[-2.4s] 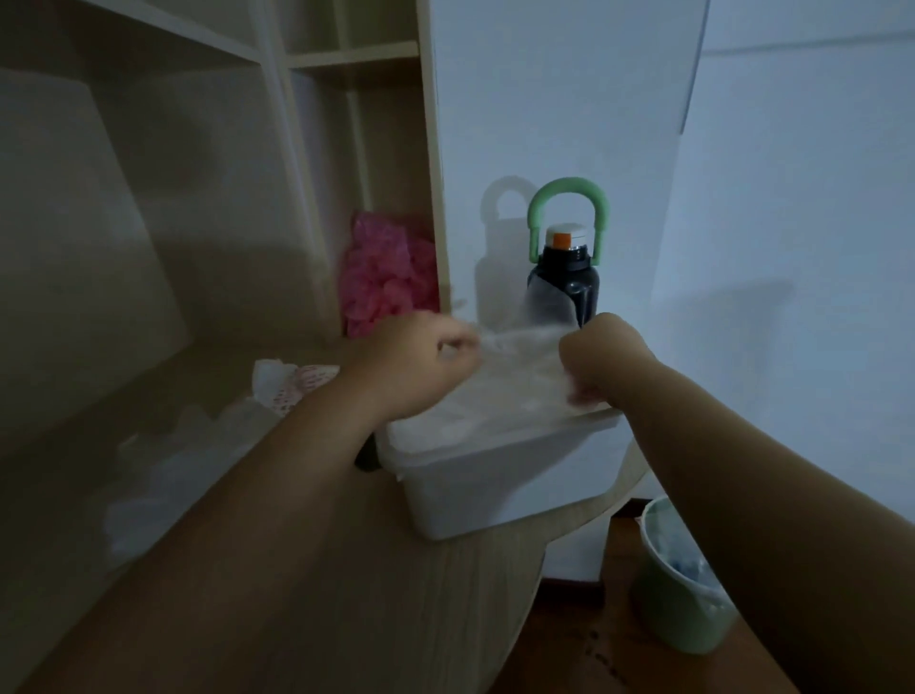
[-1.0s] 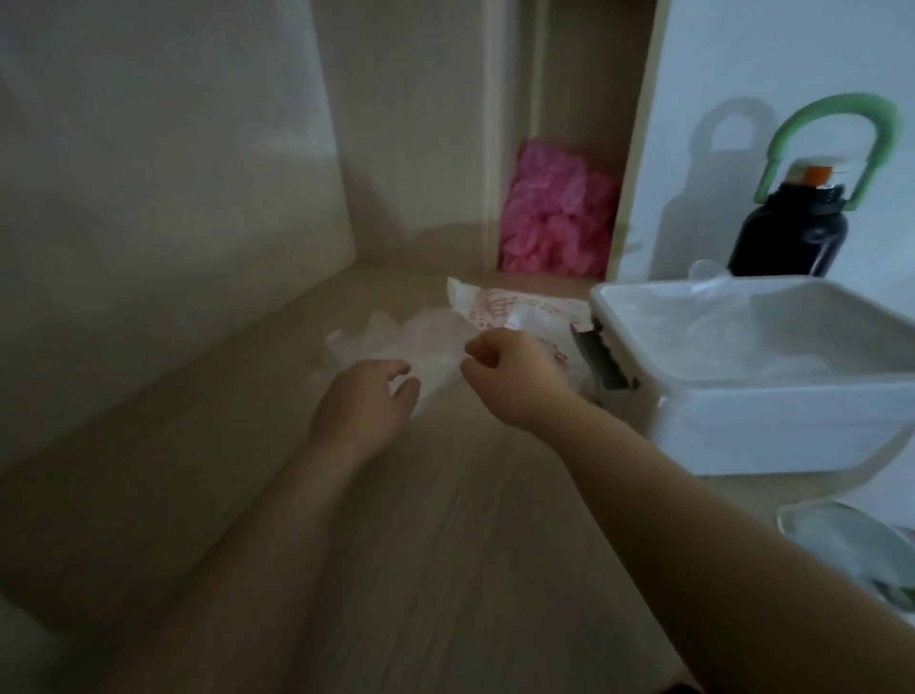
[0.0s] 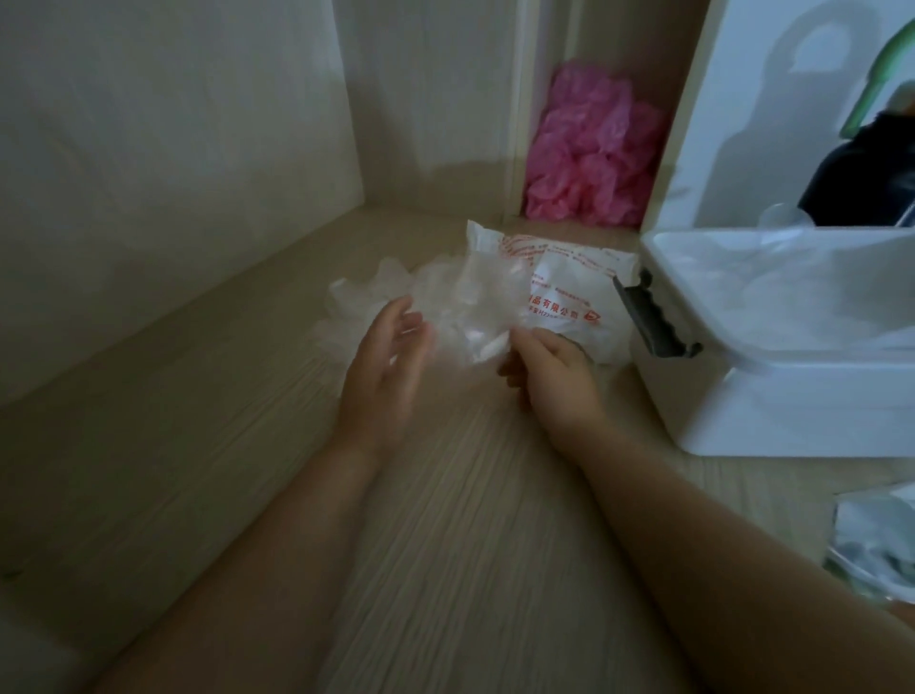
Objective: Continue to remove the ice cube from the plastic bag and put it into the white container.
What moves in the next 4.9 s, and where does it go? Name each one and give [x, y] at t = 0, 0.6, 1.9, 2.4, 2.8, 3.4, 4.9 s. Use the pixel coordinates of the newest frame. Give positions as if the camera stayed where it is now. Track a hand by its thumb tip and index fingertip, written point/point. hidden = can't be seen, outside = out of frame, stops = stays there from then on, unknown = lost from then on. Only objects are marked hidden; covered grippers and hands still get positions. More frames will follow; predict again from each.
clear plastic glove: [460, 322] [448, 264] [818, 251] [863, 280] [817, 307] [790, 304] [790, 304]
left hand: [437, 324]/[419, 291] [459, 281]/[463, 276] [696, 153]/[661, 89] [787, 336]/[819, 244] [791, 335]/[794, 275] [767, 256]/[748, 216] [431, 350]/[437, 340]
right hand: [511, 328]/[502, 360] [494, 246]/[496, 258] outside outside [824, 344]/[788, 290] [792, 251]/[805, 184] [443, 346]/[462, 310]

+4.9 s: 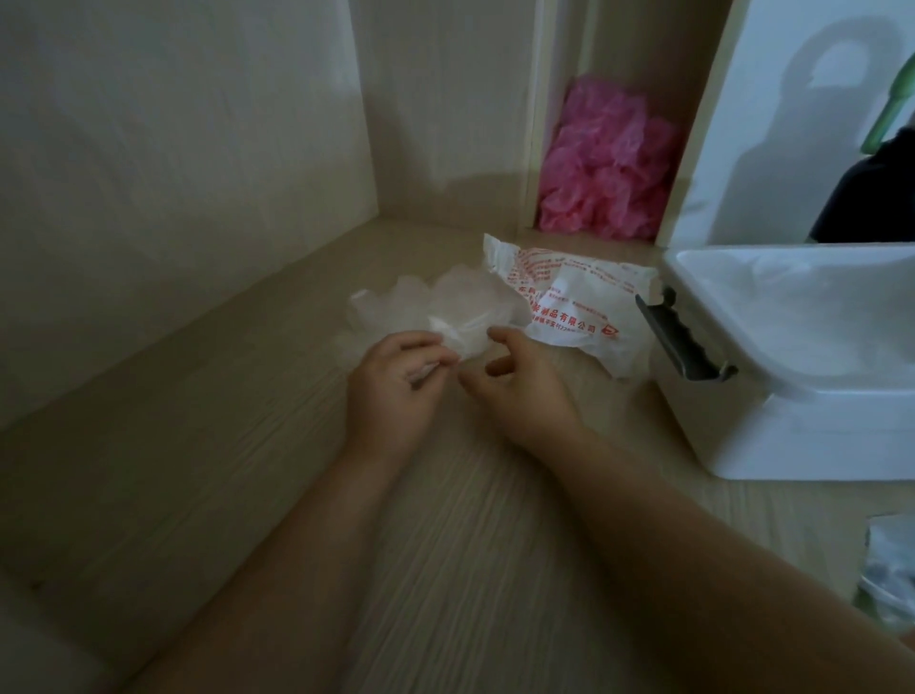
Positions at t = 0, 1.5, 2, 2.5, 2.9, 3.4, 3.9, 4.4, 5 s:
clear plastic glove: [446, 318] [685, 223] [847, 259] [804, 264] [852, 294] [857, 325] [823, 339] [835, 319] [835, 319]
left hand: [449, 364]/[455, 354] [596, 178]/[600, 198] outside/[833, 79] [691, 161]/[729, 170] [854, 229]/[860, 205] [818, 350]/[811, 312] [732, 372]/[717, 371] [753, 236]/[727, 201] [444, 384]/[426, 403]
right hand: [461, 359]/[480, 324] [761, 199]/[735, 195] [820, 158]/[840, 186] [907, 167]/outside [891, 243]/[899, 263] [852, 317]/[843, 263] [865, 376]/[822, 334] [793, 257]/[785, 211] [496, 377]/[496, 351]

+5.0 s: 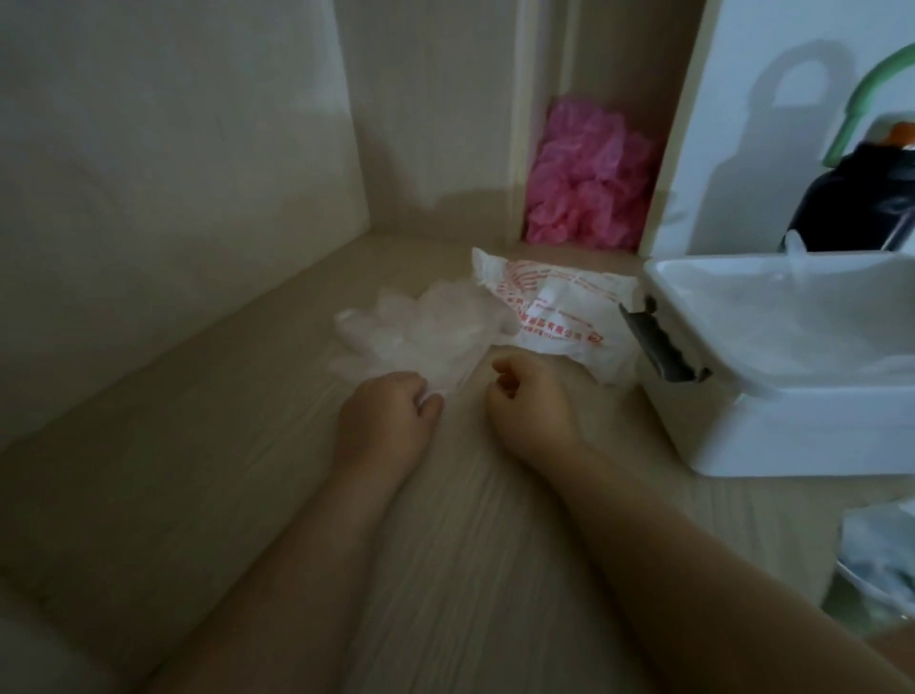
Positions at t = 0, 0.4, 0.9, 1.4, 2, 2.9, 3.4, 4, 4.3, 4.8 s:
clear plastic glove: [426, 332] [438, 335] [482, 307] [495, 295] [776, 178] [782, 344] [791, 331] [802, 314] stops
left hand: [437, 393]/[420, 412] [457, 373]/[458, 369] [466, 330]/[429, 302] [539, 239]/[550, 262] [709, 137]/[682, 81] [752, 362]/[744, 333] [723, 360]/[724, 346] [469, 307]/[464, 287] [441, 376]/[415, 374] [448, 378]/[451, 371]
right hand: [487, 385]/[486, 361] [456, 392]/[451, 367] [506, 313]/[523, 334] [521, 213]/[520, 243] outside [843, 381]/[787, 342] [846, 340]/[827, 314] [523, 290]/[519, 263] [515, 378]/[510, 358] [476, 382]/[486, 335]

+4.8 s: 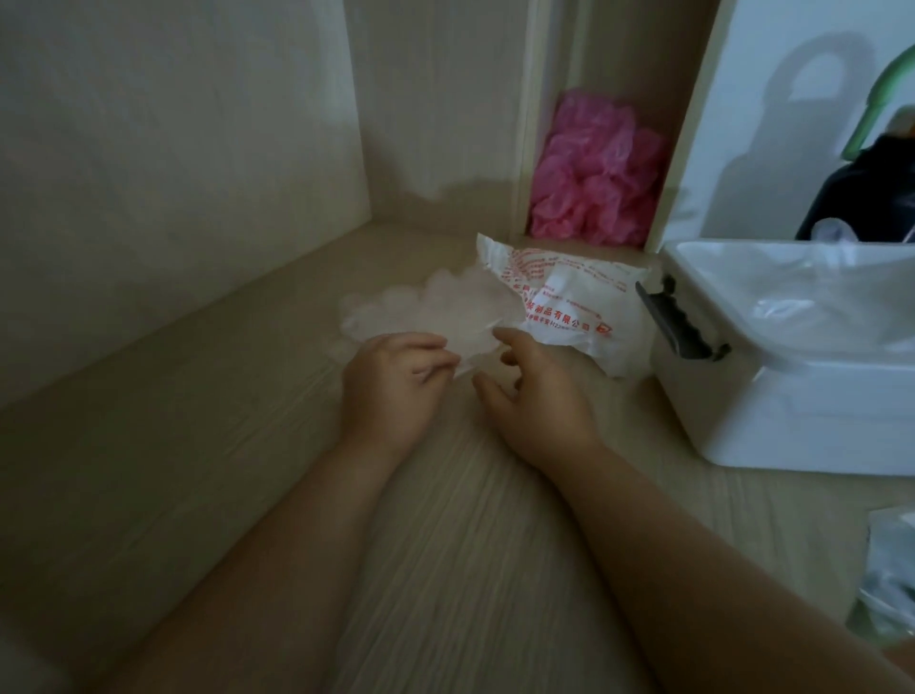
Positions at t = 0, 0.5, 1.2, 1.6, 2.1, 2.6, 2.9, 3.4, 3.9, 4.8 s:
clear plastic glove: [436, 318] [476, 324] [481, 353] [475, 348] [487, 325] [471, 320] [482, 354] [499, 281] [844, 270] [808, 331]
left hand: [449, 363]/[453, 357] [487, 373]/[448, 293] [488, 355]/[475, 375] [462, 331]/[481, 345] [471, 340]/[496, 338] [422, 305]/[436, 306] [425, 307]/[445, 317] [465, 253]/[475, 229] [792, 186]/[747, 134] [731, 353]/[735, 344]
right hand: [478, 368]/[490, 320] [531, 335]/[530, 367] [513, 339]/[517, 337] [508, 336]/[502, 348] [495, 346]/[476, 352] [525, 334]/[506, 325] [575, 298]/[490, 314] [642, 198]/[623, 208] outside [871, 356]/[827, 323]

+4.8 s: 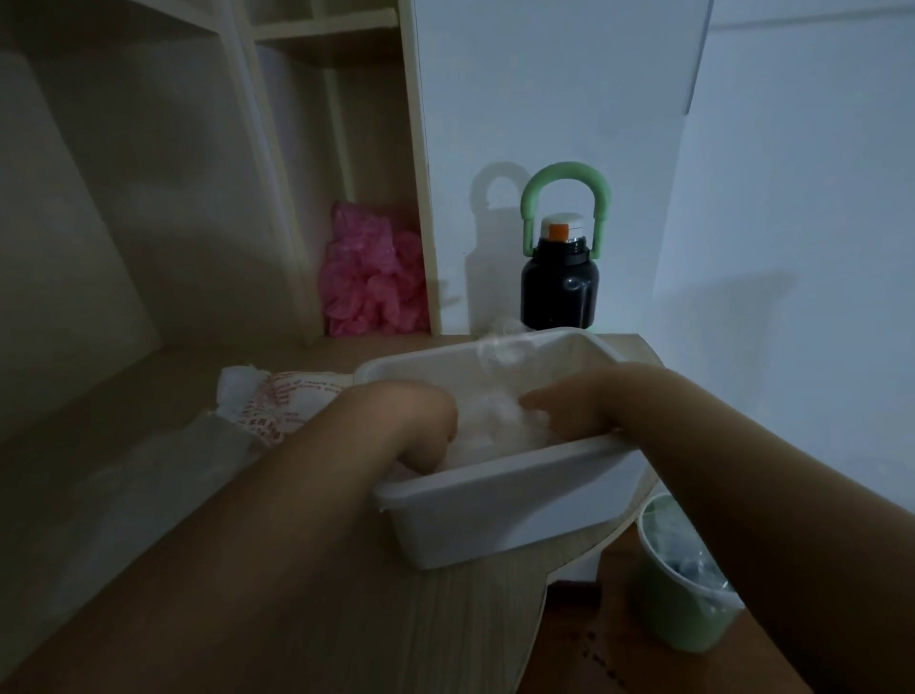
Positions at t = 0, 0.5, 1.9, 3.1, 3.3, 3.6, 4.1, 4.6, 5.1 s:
clear plastic glove: [493, 418] [452, 400] [452, 400] [452, 400] [452, 400] [452, 400] [452, 400] hidden hidden
clear plastic glove: hidden hidden [163, 519] [161, 556] [159, 560] [173, 530] [136, 548] [285, 371] [512, 382]
left hand: [432, 455]/[453, 436] [366, 346]/[370, 315] [95, 502]/[156, 472] [59, 509]/[72, 526] [67, 494]/[85, 477] [113, 515]/[113, 499] [129, 515]/[83, 454] [128, 315]/[109, 276] [456, 391]/[470, 361]
right hand: [534, 432]/[520, 401] [431, 346]/[436, 325] [202, 484]/[181, 524] [245, 465]/[234, 504] [248, 480]/[249, 515] [232, 469]/[263, 501] [177, 472]/[193, 506] [393, 300]/[398, 334] [575, 335]/[594, 349]

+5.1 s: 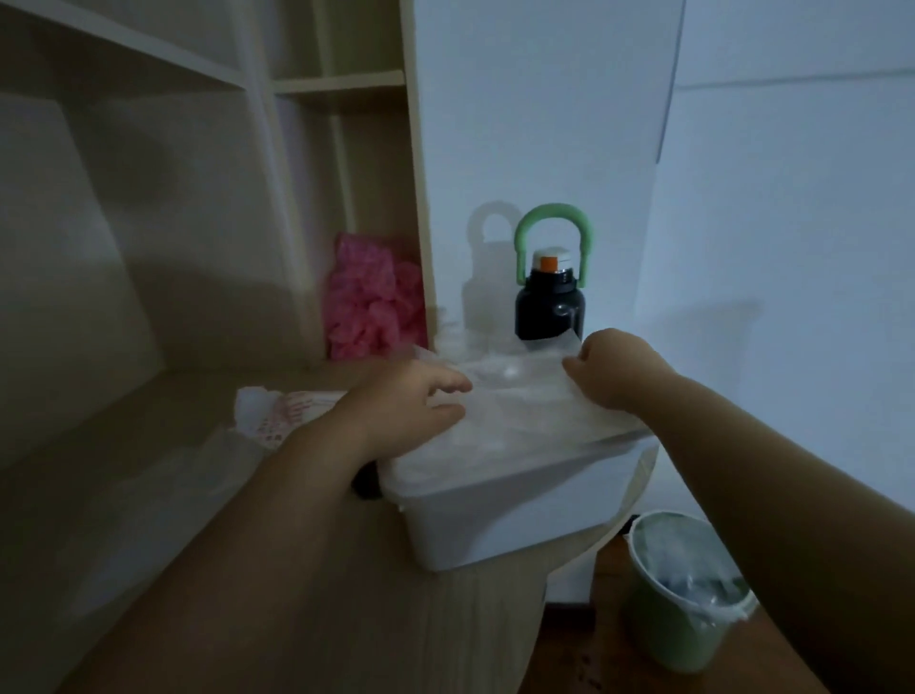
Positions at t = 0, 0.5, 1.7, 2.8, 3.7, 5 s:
clear plastic glove: [512, 398] [491, 410] [466, 420] stops
clear plastic glove: hidden hidden [175, 489] [241, 505] [219, 543] [210, 554]
left hand: [465, 405]/[475, 378] [461, 452]/[465, 430] [155, 524]/[114, 519] [217, 518]/[214, 478] [120, 491]/[64, 485] [65, 469]/[155, 472]
right hand: [567, 355]/[584, 368] [513, 437]/[505, 381] [257, 517]/[267, 483] [271, 485]/[245, 474] [259, 524]/[263, 504] [280, 485]/[270, 518]

